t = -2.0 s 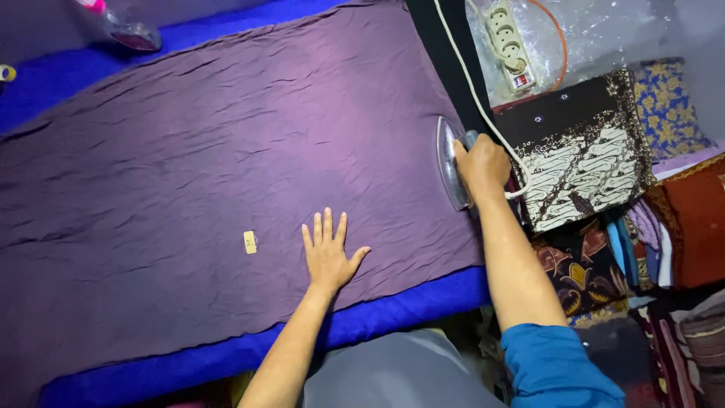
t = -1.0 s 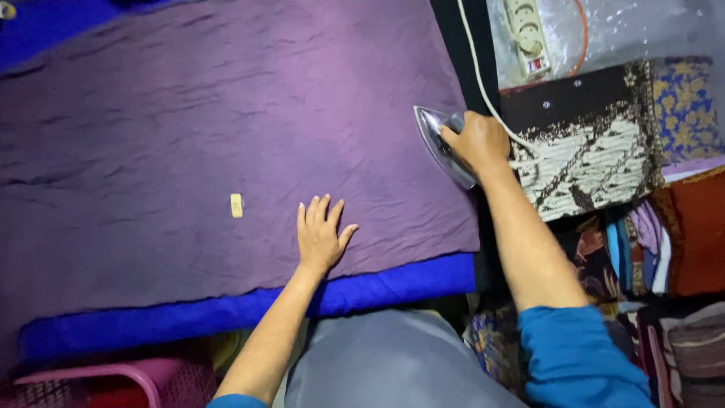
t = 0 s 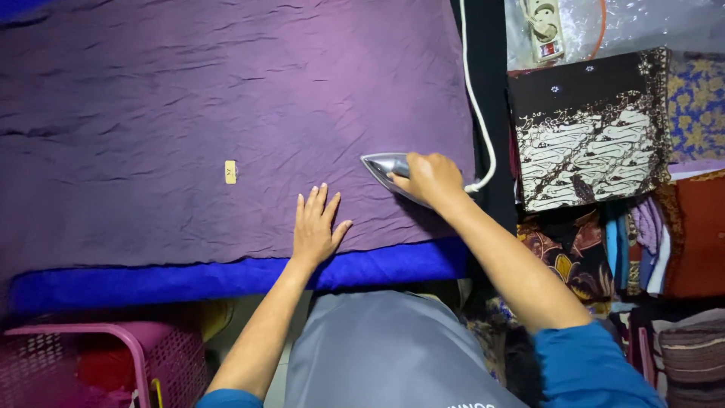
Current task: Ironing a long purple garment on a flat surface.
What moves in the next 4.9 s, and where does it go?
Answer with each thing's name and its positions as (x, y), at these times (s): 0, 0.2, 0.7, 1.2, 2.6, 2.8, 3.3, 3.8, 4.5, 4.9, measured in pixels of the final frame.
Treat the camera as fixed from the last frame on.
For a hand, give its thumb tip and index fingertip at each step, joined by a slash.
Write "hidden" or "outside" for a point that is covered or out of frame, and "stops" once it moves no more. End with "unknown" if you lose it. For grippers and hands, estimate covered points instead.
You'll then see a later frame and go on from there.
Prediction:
gray electric iron: (406, 177) (417, 180) (418, 155) (433, 169) (450, 173) (447, 181) (448, 208) (450, 213) (453, 173) (444, 199)
left hand: (351, 223)/(337, 194) (351, 224)/(337, 194) (360, 229)/(351, 203) (394, 249)/(395, 234) (445, 255)/(446, 247) (395, 238)/(401, 245) (376, 232)/(375, 239) (374, 240)/(374, 255) (399, 237)/(381, 200) (399, 237)/(376, 199)
right hand: (392, 177)/(414, 168) (403, 182)/(426, 175) (409, 145)/(434, 142) (425, 160)/(449, 160) (439, 162)/(464, 162) (436, 175)/(461, 172) (445, 229)/(453, 208) (445, 232)/(453, 212) (439, 177)/(465, 167) (433, 208)/(449, 190)

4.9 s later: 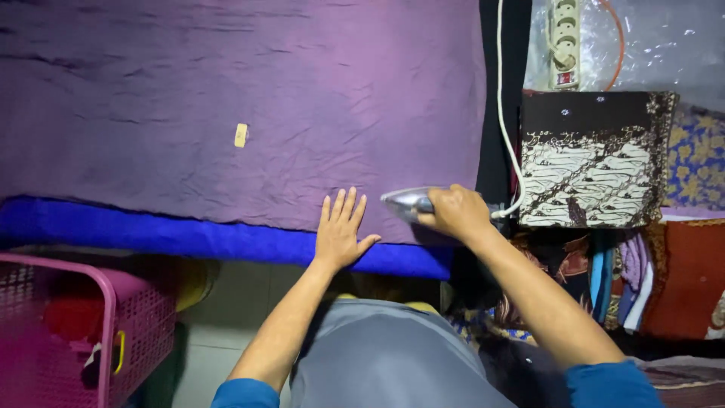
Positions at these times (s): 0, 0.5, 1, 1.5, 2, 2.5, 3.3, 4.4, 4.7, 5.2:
gray electric iron: (428, 206) (448, 139) (439, 127) (434, 115) (443, 95) (465, 70) (447, 101) (459, 78) (478, 78) (445, 111)
long purple garment: (252, 96) (252, 96) (252, 96) (252, 96) (252, 96) (252, 96) (252, 96) (248, 77) stops
left hand: (379, 237)/(363, 195) (378, 234)/(360, 195) (360, 190)/(351, 142) (362, 183)/(350, 136) (360, 173)/(351, 134) (373, 134)/(368, 94) (456, 22)/(468, 20) (471, 23)/(472, 22) (435, 30)/(443, 21) (393, 97)/(400, 66)
right hand: (416, 213)/(435, 199) (440, 129)/(468, 130) (434, 114)/(460, 123) (427, 102)/(452, 114) (443, 73)/(466, 87) (466, 48)/(487, 63) (437, 88)/(459, 104) (457, 68)/(477, 81) (478, 65)/(497, 79) (440, 104)/(463, 110)

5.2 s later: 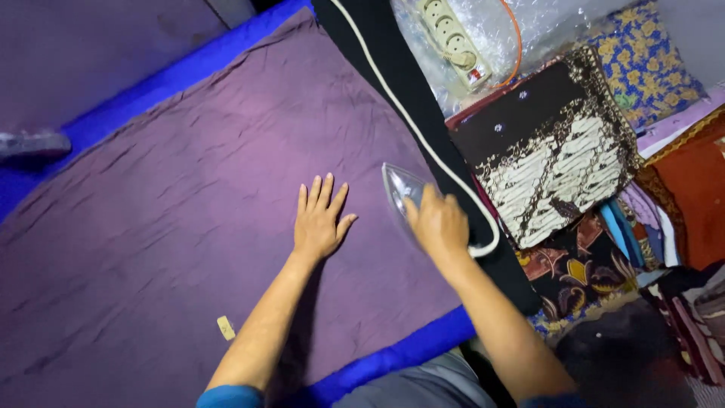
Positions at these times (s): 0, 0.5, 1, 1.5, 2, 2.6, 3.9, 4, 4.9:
gray electric iron: (413, 205) (412, 260) (412, 290) (419, 292) (424, 315) (408, 301) (362, 303) (374, 287) (376, 301)
left hand: (356, 215)/(345, 184) (351, 298)/(342, 288) (372, 351)/(341, 305) (372, 357)/(343, 313) (371, 365)/(343, 320) (373, 373)/(342, 324) (348, 357)/(299, 325) stops
right hand: (405, 202)/(430, 192) (398, 276)/(415, 251) (398, 305)/(410, 280) (415, 315)/(418, 292) (431, 343)/(428, 321) (405, 318)/(415, 293) (361, 316)/(369, 293) (370, 301)/(380, 278) (375, 318)/(381, 295)

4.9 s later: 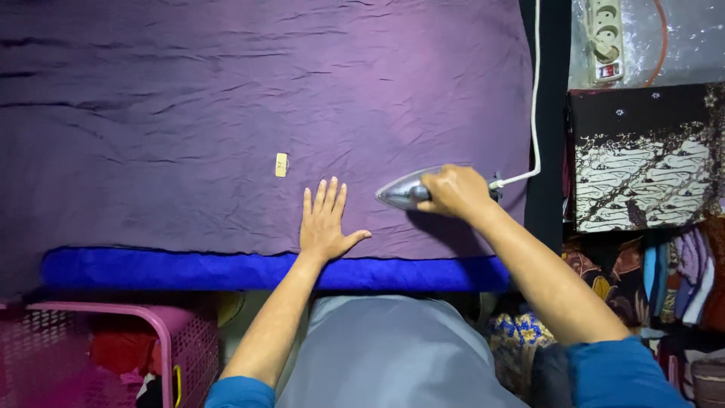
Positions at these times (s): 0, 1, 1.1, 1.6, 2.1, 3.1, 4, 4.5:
gray electric iron: (427, 190) (453, 222) (433, 230) (430, 237) (412, 238) (435, 230) (476, 227) (473, 226)
long purple garment: (283, 116) (283, 116) (283, 116) (283, 116) (271, 130) (267, 135) (275, 131) (271, 136)
left hand: (371, 235)/(342, 184) (370, 228)/(342, 180) (368, 225)/(341, 180) (328, 241)/(322, 240) (297, 241)/(298, 247) (293, 245)/(279, 255) (309, 246)/(311, 241) (363, 258)/(371, 242)
right hand: (419, 204)/(433, 187) (448, 242)/(458, 221) (431, 253)/(438, 231) (427, 256)/(435, 232) (412, 257)/(423, 237) (425, 246)/(440, 228) (467, 240)/(489, 224) (468, 240)/(488, 224)

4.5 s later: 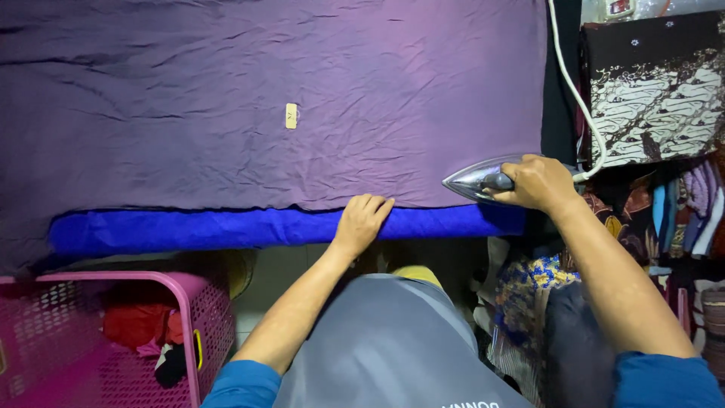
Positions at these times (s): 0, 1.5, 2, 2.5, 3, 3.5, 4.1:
gray electric iron: (495, 180) (430, 193) (431, 196) (429, 197) (378, 194) (370, 181) (370, 185)
long purple garment: (289, 88) (279, 96) (280, 100) (277, 102) (273, 105) (266, 104) (275, 104)
left hand: (384, 215)/(392, 199) (346, 205)/(350, 213) (342, 205)/(344, 210) (311, 199)/(313, 202) (302, 198)/(300, 209) (302, 199)/(292, 211) (284, 198)/(285, 201)
right hand: (490, 194)/(510, 177) (425, 208)/(440, 189) (426, 209)/(439, 190) (420, 209)/(441, 192) (372, 209)/(386, 190) (362, 192)/(376, 176) (361, 202)/(376, 182)

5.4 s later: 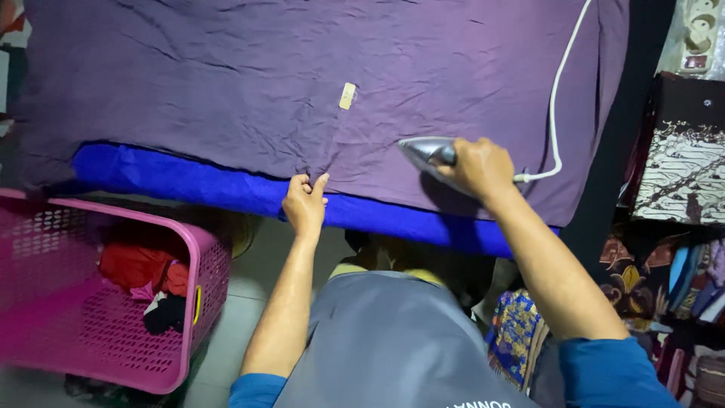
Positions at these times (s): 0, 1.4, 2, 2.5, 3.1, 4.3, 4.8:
gray electric iron: (445, 159) (453, 159) (453, 159) (453, 159) (474, 160) (470, 190) (472, 197)
left hand: (326, 177)/(312, 182) (329, 174)/(314, 181) (339, 179)/(318, 170) (397, 211)/(404, 200) (397, 204)/(399, 189) (389, 198)/(387, 199) (382, 191)/(381, 200)
right hand: (433, 166)/(458, 158) (583, 201)/(586, 207) (569, 208)/(578, 215) (444, 178)/(463, 158) (457, 161)/(482, 150) (458, 189)/(483, 180) (464, 201)/(486, 187)

